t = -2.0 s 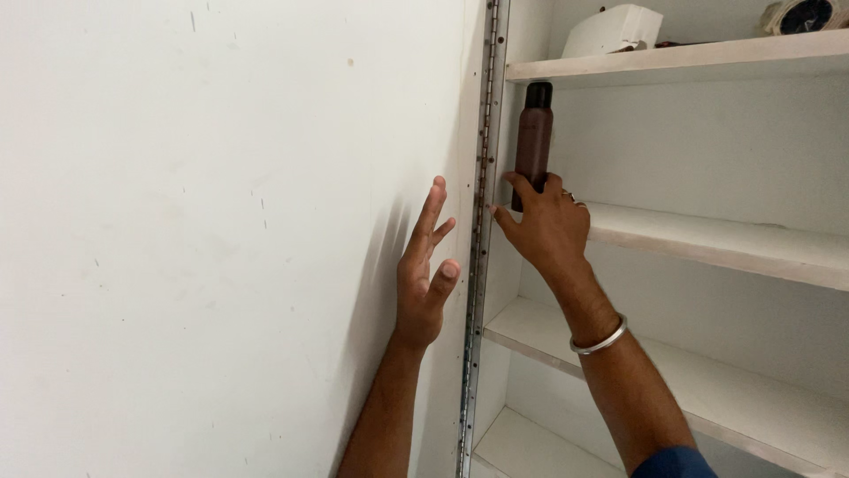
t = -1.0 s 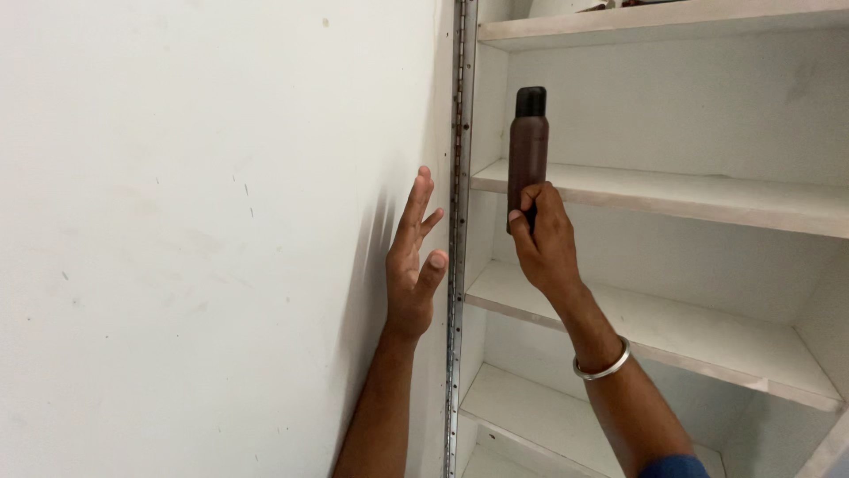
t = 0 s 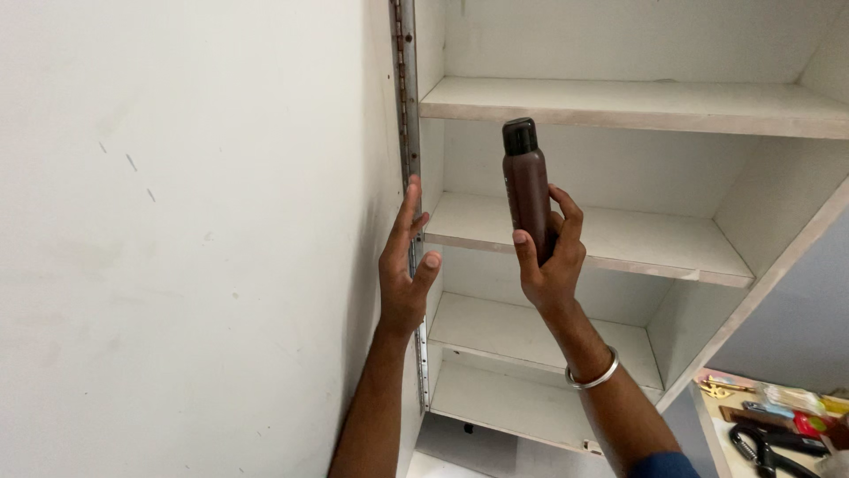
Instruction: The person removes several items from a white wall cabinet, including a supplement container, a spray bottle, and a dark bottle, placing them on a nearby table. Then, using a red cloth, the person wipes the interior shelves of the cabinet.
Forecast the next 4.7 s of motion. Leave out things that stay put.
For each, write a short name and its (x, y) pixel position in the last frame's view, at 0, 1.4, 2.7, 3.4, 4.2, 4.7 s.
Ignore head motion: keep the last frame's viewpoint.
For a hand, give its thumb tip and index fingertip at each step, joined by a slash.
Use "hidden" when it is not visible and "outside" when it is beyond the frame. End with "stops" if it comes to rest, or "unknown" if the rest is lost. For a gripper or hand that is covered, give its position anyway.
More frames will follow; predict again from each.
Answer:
dark brown bottle with black cap: (527, 191) outside outside outside outside hidden
left hand: (438, 253)/(411, 184) (816, 437)/(734, 321) outside outside outside outside
right hand: (518, 226)/(553, 189) outside outside outside outside unknown

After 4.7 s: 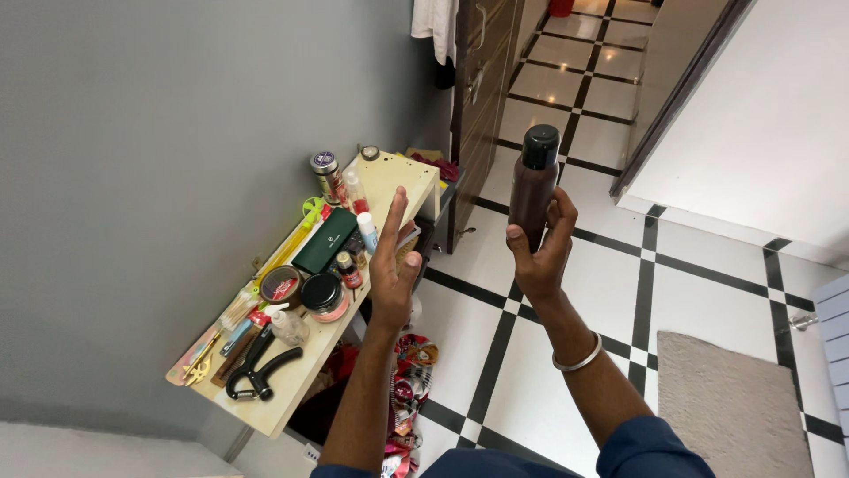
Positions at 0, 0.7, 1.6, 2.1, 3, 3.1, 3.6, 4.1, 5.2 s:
dark brown bottle with black cap: (532, 190) (539, 185) (451, 119) (420, 116) (383, 93) (377, 99) (356, 131) (355, 161) (357, 187)
left hand: (415, 252)/(397, 195) (431, 244)/(406, 199) (358, 165)/(346, 137) (348, 161)/(335, 138) (342, 133)/(316, 127) (342, 135)/(314, 131) (342, 151)/(304, 157) (336, 177)/(296, 188) (340, 189)/(302, 202)
right hand: (512, 225)/(551, 190) (523, 219)/(554, 183) (438, 153)/(467, 122) (411, 148)/(432, 117) (382, 121)/(387, 96) (378, 127)/(381, 100) (363, 154)/(357, 129) (363, 181)/(355, 162) (371, 204)/(354, 179)

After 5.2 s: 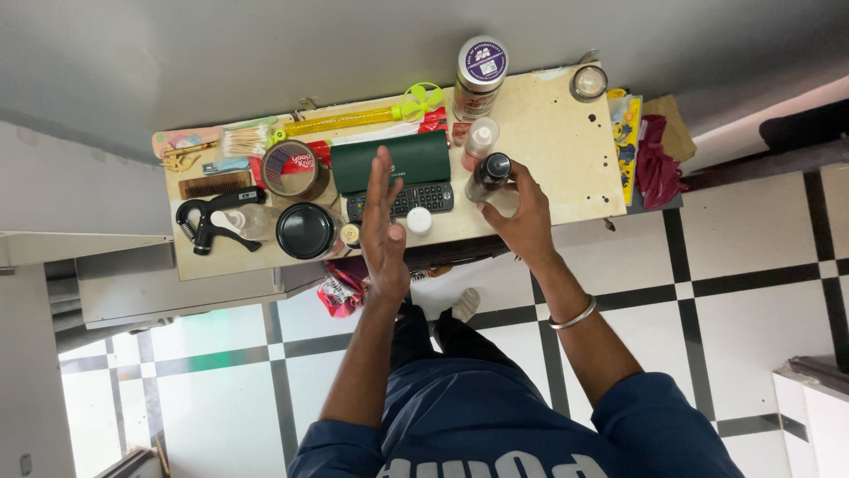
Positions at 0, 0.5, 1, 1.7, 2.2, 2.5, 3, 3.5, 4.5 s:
left hand: (396, 227)/(374, 159) (412, 242)/(399, 155) (427, 259)/(444, 171) (489, 284)/(520, 210) (601, 288)/(616, 216) (663, 297)/(668, 223) (695, 295)/(698, 229) (732, 258)/(738, 197) (714, 162)/(714, 117)
right hand: (479, 204)/(501, 162) (519, 201)/(544, 164) (566, 245)/(599, 201) (602, 307)/(626, 269) (711, 320)/(723, 279) (764, 325)/(771, 282) (788, 327)/(790, 285) (818, 308)/(827, 265) (769, 208)/(771, 178)

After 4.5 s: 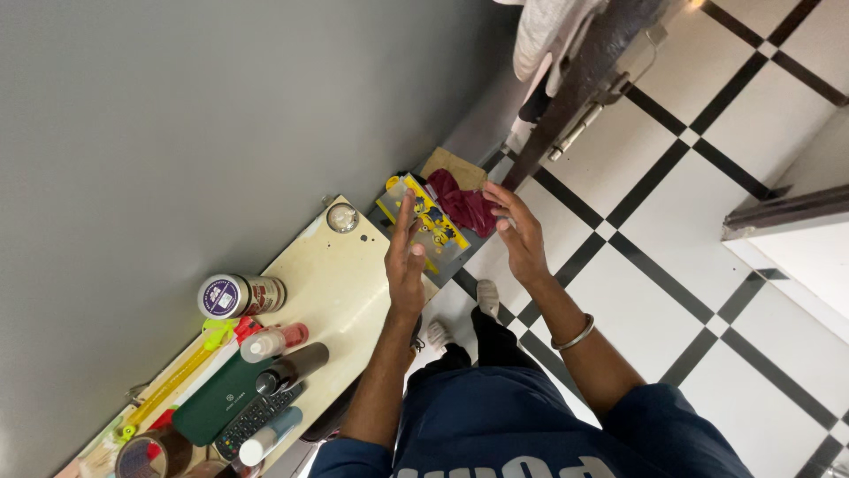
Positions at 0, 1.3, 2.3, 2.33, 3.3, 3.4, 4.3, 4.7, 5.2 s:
dark red cloth: (463, 203) (445, 174) (449, 191) (449, 191) (457, 168) (457, 172) (482, 219) (503, 222) (563, 254)
left hand: (417, 242)/(404, 195) (413, 195)/(391, 174) (408, 192)/(388, 175) (408, 191)/(388, 174) (420, 197)/(398, 166) (416, 204)/(396, 169) (409, 238)/(395, 188) (439, 250)/(424, 197) (513, 304)/(490, 240)
right hand: (500, 218)/(494, 184) (450, 189)/(450, 152) (451, 194)/(444, 166) (454, 194)/(447, 172) (483, 157)/(467, 146) (484, 159)/(469, 150) (523, 193)/(517, 188) (536, 223)/(534, 212) (597, 265)/(610, 251)

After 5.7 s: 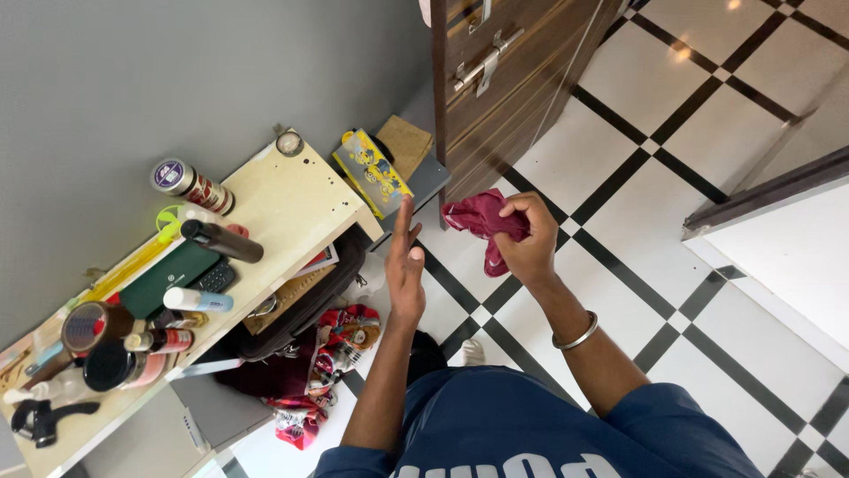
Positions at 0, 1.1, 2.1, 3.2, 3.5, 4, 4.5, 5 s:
dark red cloth: (486, 226) (357, 327) (193, 413) outside outside outside outside outside
left hand: (416, 250)/(402, 200) (261, 397)/(243, 332) outside outside outside outside outside outside
right hand: (502, 226)/(505, 212) (380, 295)/(367, 276) (191, 368)/(180, 357) (5, 462)/outside outside outside outside outside

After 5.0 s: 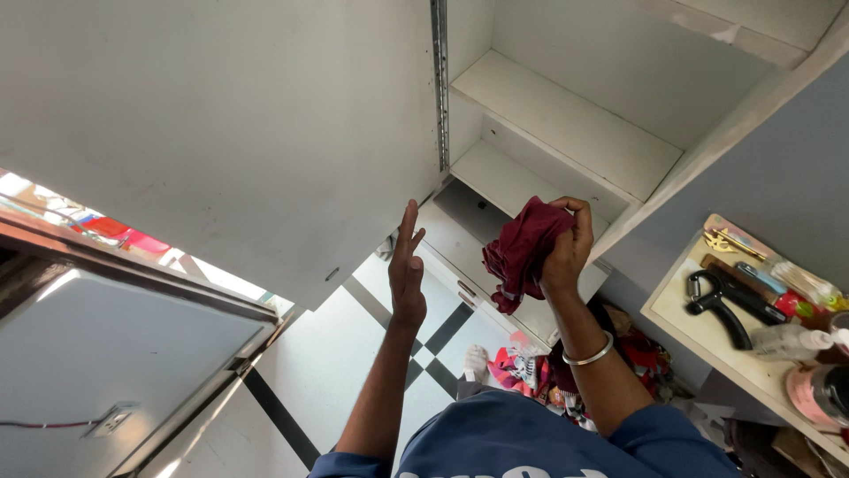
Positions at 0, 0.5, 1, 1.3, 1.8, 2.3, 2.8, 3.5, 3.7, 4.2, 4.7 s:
dark red cloth: (523, 250) (513, 181) (510, 156) (496, 133) (462, 106) (437, 76) (424, 54) (432, 54) (433, 55) (436, 57) (431, 87)
left hand: (414, 259)/(408, 207) (413, 173)/(406, 134) (420, 132)/(416, 103) (406, 94)/(413, 68) (384, 65)/(398, 48) (373, 62)/(385, 48) (373, 54)/(383, 44) (380, 54)/(390, 46) stops
right hand: (562, 224)/(555, 207) (548, 159)/(541, 139) (543, 132)/(532, 120) (527, 109)/(523, 95) (496, 94)/(497, 87) (470, 66)/(473, 60) (420, 67)/(428, 38) (414, 71)/(432, 42) (415, 70)/(434, 42) (422, 69)/(437, 43) (427, 74)/(443, 52)

